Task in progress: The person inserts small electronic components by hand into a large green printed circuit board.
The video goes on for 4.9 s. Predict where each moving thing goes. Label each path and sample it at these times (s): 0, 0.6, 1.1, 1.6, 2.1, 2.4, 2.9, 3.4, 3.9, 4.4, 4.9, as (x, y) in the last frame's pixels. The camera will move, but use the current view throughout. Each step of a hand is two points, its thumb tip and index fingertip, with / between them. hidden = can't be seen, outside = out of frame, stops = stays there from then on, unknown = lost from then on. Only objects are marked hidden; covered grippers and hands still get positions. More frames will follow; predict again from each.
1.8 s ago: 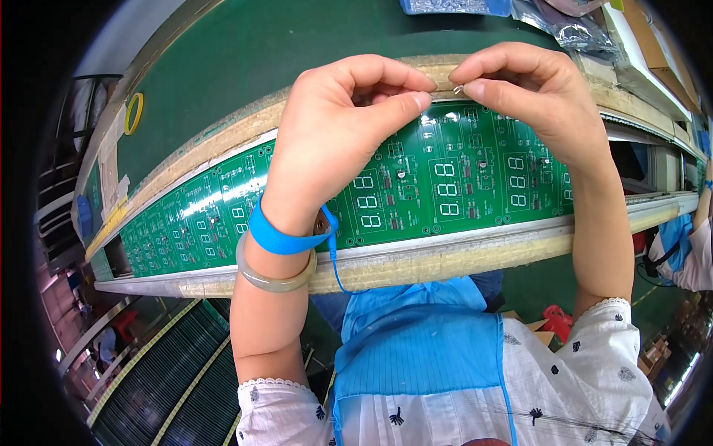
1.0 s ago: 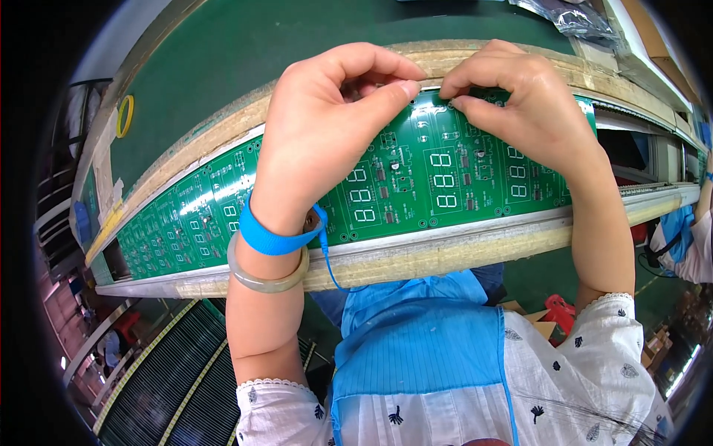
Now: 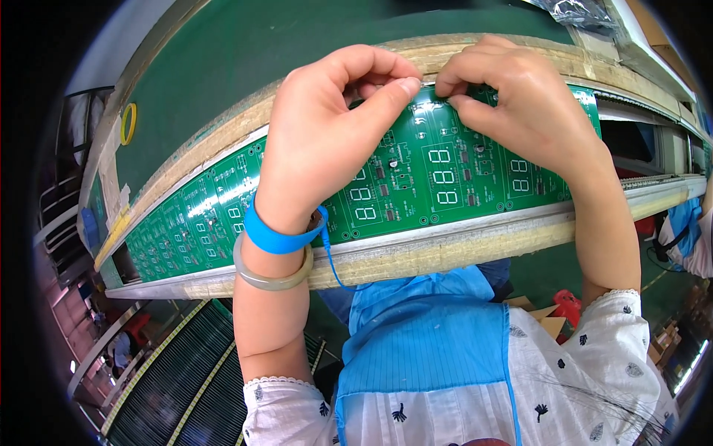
small clear LED component: (424, 83) (436, 105) (432, 103) (433, 101) hidden hidden hidden hidden hidden hidden hidden
small clear LED component: hidden hidden hidden hidden hidden hidden hidden hidden (408, 53) (414, 82) (416, 100)
small clear LED component: hidden hidden hidden hidden hidden hidden hidden hidden (376, 62) (382, 76) (391, 87)
left hand: (410, 89)/(409, 76) (421, 98)/(415, 94) (416, 99)/(419, 98) (424, 101)/(422, 96) outside outside outside outside (365, 68)/(372, 49) (371, 83)/(374, 66) (374, 90)/(375, 78)
right hand: (466, 99)/(452, 85) (456, 95)/(443, 67) (458, 91)/(452, 74) (455, 91)/(449, 75) outside outside outside outside (415, 52)/(402, 39) (430, 81)/(423, 66) (434, 101)/(432, 88)

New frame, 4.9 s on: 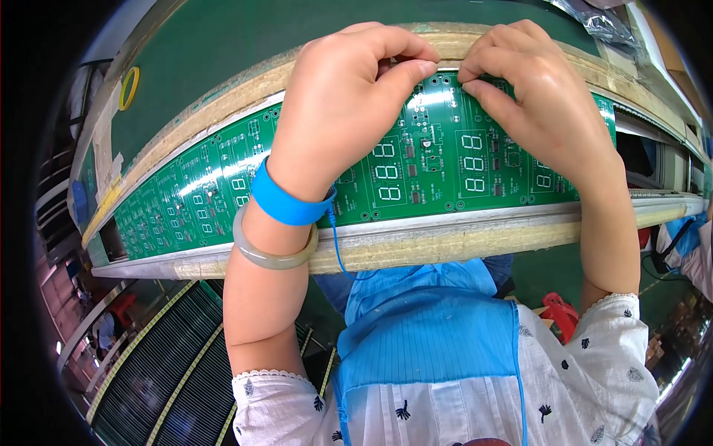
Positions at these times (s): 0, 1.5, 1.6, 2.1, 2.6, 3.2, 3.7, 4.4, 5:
green circuit board panel: (505, 153) (505, 153) (505, 153) (505, 153) (477, 137) (589, 149) (598, 166) stops
green circuit board panel: (237, 184) (237, 184) (237, 184) (237, 184) (237, 187) (354, 150) (400, 165) stops
green circuit board panel: (147, 221) (147, 221) (147, 221) (147, 221) (135, 238) (193, 206) (238, 186) stops
small clear LED component: (438, 66) (455, 90) (456, 90) (460, 90) hidden hidden hidden hidden hidden
small clear LED component: hidden hidden hidden hidden hidden hidden hidden outside (527, 31)
left hand: (421, 66)/(421, 54) (442, 84)/(438, 81) (443, 85)/(437, 81) (447, 90)/(440, 83) (220, 178)/(187, 183) (284, 193)/(227, 177) outside outside outside
right hand: (479, 87)/(478, 75) (491, 54)/(493, 52) (491, 53)/(493, 52) (492, 53)/(494, 53) (520, 29)/(518, 21) outside outside (547, 0)/outside (547, 37)/(530, 21)

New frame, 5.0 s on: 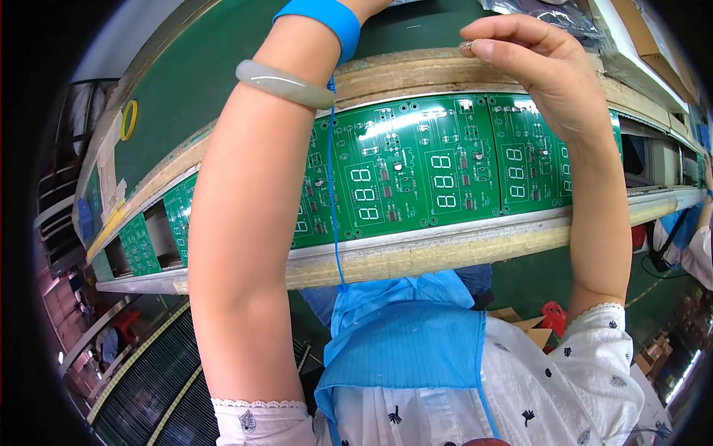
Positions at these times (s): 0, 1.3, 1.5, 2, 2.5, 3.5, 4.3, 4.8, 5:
small clear LED component: (466, 46) (454, 106) (453, 106) (449, 107) (446, 108) (447, 107) hidden hidden hidden
small clear LED component: hidden hidden (429, 81) (428, 80) (428, 84) (430, 88) (442, 103) stops
left hand: outside (408, 74)/(422, 68) (410, 80)/(422, 68) (415, 83)/(415, 72) (415, 86)/(414, 79) (417, 90)/(416, 83) (430, 108)/(436, 95) (433, 104)/(440, 90) (431, 104)/(443, 88)
right hand: (486, 48)/(470, 34) (467, 102)/(470, 92) (464, 102)/(466, 92) (460, 105)/(468, 96) (462, 107)/(468, 100) (463, 104)/(469, 101) (466, 94)/(473, 84) (472, 90)/(475, 81) unknown

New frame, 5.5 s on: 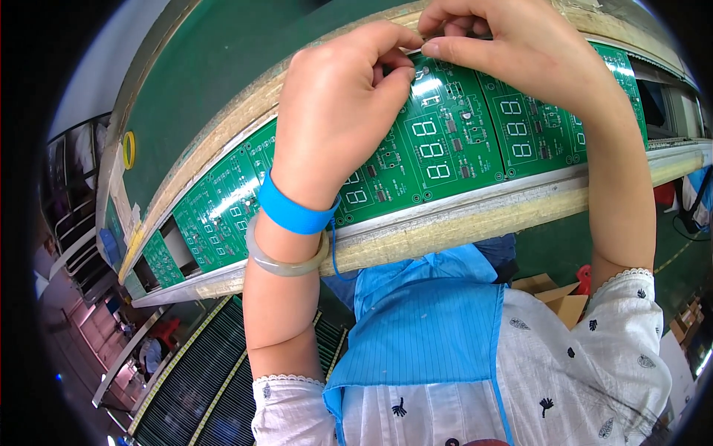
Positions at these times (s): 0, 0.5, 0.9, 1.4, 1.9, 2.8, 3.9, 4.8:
small clear LED component: hidden hidden hidden hidden hidden hidden (385, 27) (381, 80)
small clear LED component: hidden hidden hidden hidden hidden hidden (337, 33) (334, 52)
left hand: (399, 69)/(410, 44) (398, 68)/(412, 41) (398, 73)/(406, 51) (398, 81)/(410, 70) outside outside (317, 39)/(319, 20) (324, 55)/(321, 38)

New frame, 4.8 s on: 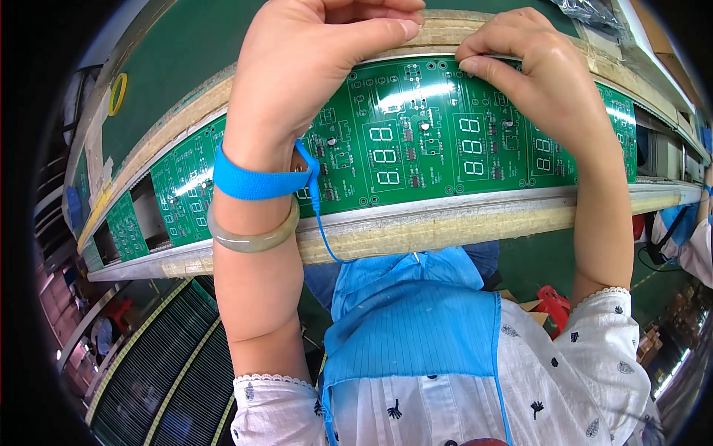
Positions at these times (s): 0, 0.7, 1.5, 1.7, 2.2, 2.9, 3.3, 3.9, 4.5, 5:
small clear LED component: (422, 25) (433, 33) (454, 69) (455, 70) (457, 71) hidden hidden hidden hidden hidden
left hand: (414, 23)/(412, 8) (428, 29)/(426, 12) (447, 64)/(453, 56) (446, 65)/(454, 54) (443, 64)/(455, 54) outside outside outside (359, 14)/(367, 0) (348, 36)/(351, 22)
right hand: (480, 69)/(481, 61) (477, 69)/(481, 69) (494, 39)/(502, 41) (495, 35)/(502, 41) unknown

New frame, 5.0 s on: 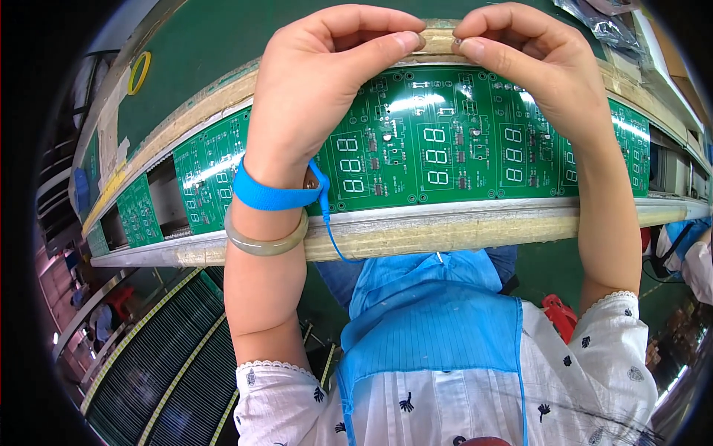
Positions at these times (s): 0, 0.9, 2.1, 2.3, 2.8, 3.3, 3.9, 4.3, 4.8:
green circuit board panel: (399, 139) (399, 139) (399, 139) (399, 139) (399, 139) (399, 139) (399, 139) (399, 139) (480, 146)
green circuit board panel: (208, 178) (208, 178) (208, 178) (208, 178) (208, 178) (208, 178) (208, 178) (208, 178) (244, 164)
small clear LED component: (457, 43) (443, 82) (443, 82) hidden hidden hidden hidden hidden hidden
small clear LED component: (422, 40) (414, 53) (426, 66) (433, 73) (439, 84) hidden hidden hidden hidden
left hand: (398, 40)/(400, 27) (401, 54)/(403, 46) (414, 65)/(416, 51) (425, 72)/(429, 59) (426, 81)/(439, 61) (427, 71)/(437, 52) outside (264, 101)/(253, 79) (311, 183)/(276, 159)
right hand: (495, 65)/(479, 39) (457, 79)/(453, 66) (459, 78)/(460, 65) (463, 72)/(464, 58) (471, 74)/(478, 72) (482, 27)/(486, 30) outside outside outside

